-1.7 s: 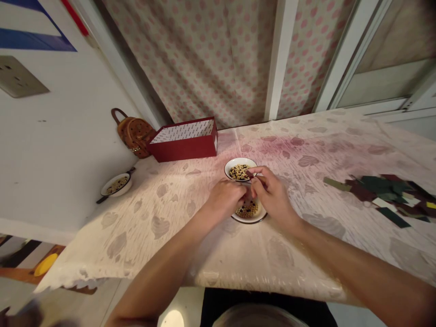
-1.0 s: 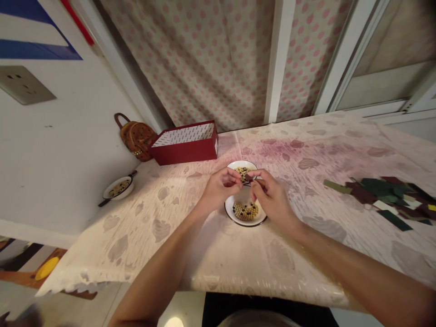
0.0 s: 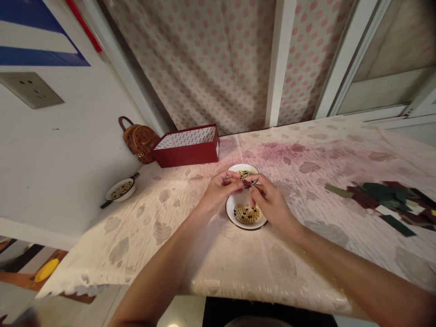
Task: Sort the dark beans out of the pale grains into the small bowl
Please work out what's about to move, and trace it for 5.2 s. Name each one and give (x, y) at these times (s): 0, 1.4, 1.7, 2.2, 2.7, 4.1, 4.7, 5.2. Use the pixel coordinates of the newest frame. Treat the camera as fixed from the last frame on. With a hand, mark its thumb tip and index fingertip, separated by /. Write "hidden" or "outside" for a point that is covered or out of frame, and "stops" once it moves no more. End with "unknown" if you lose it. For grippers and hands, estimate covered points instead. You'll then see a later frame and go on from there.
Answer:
left hand: (245, 184)/(240, 179) (243, 209)/(246, 211) (243, 202)/(247, 197) (244, 184)/(239, 178) (241, 179)/(235, 176) (274, 220)/(280, 194) (273, 220)/(280, 193) (260, 197)/(267, 187)
right hand: (250, 188)/(244, 183) (254, 186)/(249, 180) (254, 186)/(249, 181) (251, 187)/(245, 183) (250, 188)/(245, 184) (247, 204)/(243, 203) unknown

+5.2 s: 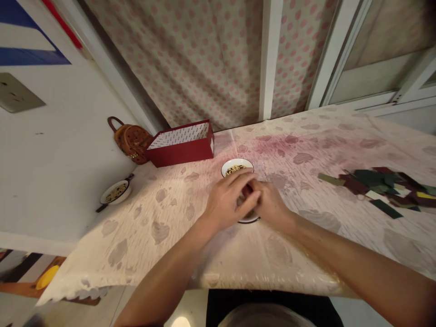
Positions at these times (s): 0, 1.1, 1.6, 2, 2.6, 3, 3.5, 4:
small metal clipper: hidden (253, 175) (253, 174) (246, 177) (243, 177) (248, 176) stops
left hand: (254, 191)/(260, 180) (233, 206)/(236, 207) (238, 201)/(243, 202) (242, 184)/(238, 174) (242, 182)/(238, 172) (234, 175)/(233, 169) (235, 198)/(237, 203) (237, 203)/(242, 206)
right hand: (245, 191)/(242, 192) (253, 176)/(245, 172) (252, 176)/(245, 172) (249, 180)/(242, 178) (247, 181)/(239, 177) (248, 180)/(241, 176) stops

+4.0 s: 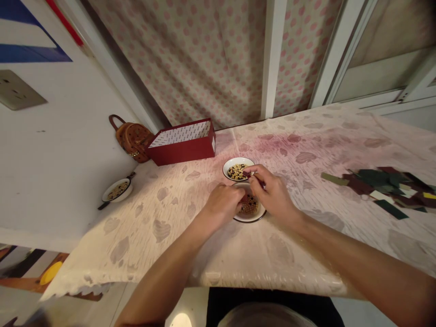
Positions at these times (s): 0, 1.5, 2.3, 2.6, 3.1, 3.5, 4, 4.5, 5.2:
left hand: (238, 202)/(244, 206) (243, 179)/(237, 174) (244, 179)/(239, 173) (241, 174)/(235, 170) (235, 196)/(242, 198) (242, 201)/(243, 207) (244, 203)/(241, 207) (241, 178)/(234, 176) (240, 175)/(234, 171)

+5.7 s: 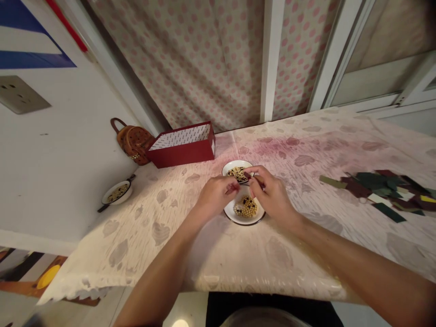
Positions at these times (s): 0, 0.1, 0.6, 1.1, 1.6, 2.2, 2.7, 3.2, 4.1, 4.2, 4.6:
left hand: (236, 190)/(239, 192) (238, 197)/(240, 200) (237, 202)/(242, 204) (240, 181)/(234, 175) (237, 178)/(232, 174) (239, 202)/(246, 204) (239, 203)/(244, 208) (239, 189)/(237, 186) (236, 175)/(231, 175) (233, 174)/(232, 174) (240, 198)/(244, 200)

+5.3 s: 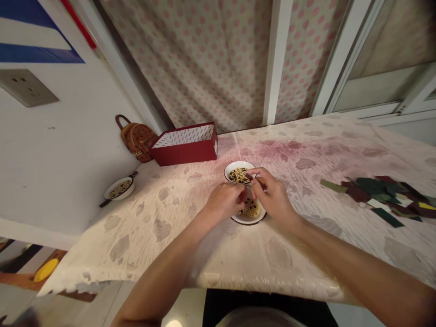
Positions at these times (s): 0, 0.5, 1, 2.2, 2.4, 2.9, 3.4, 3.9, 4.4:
left hand: (241, 201)/(245, 202) (241, 180)/(235, 177) (244, 181)/(238, 177) (235, 178)/(236, 176) (240, 194)/(245, 196) (240, 201)/(243, 204) (239, 202)/(244, 204) (242, 186)/(239, 184) (244, 181)/(237, 180)

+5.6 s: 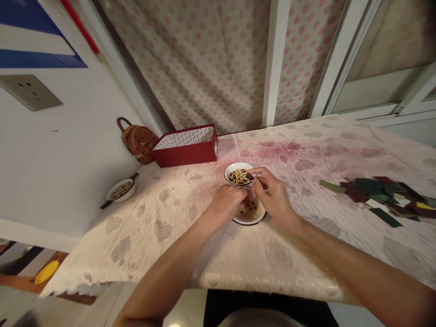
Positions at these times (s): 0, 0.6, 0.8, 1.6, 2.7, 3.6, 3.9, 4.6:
left hand: (241, 200)/(245, 204) (244, 184)/(238, 179) (245, 182)/(237, 176) (234, 181)/(236, 178) (241, 200)/(248, 202) (242, 204)/(245, 207) (244, 189)/(242, 186) (244, 182)/(236, 181)

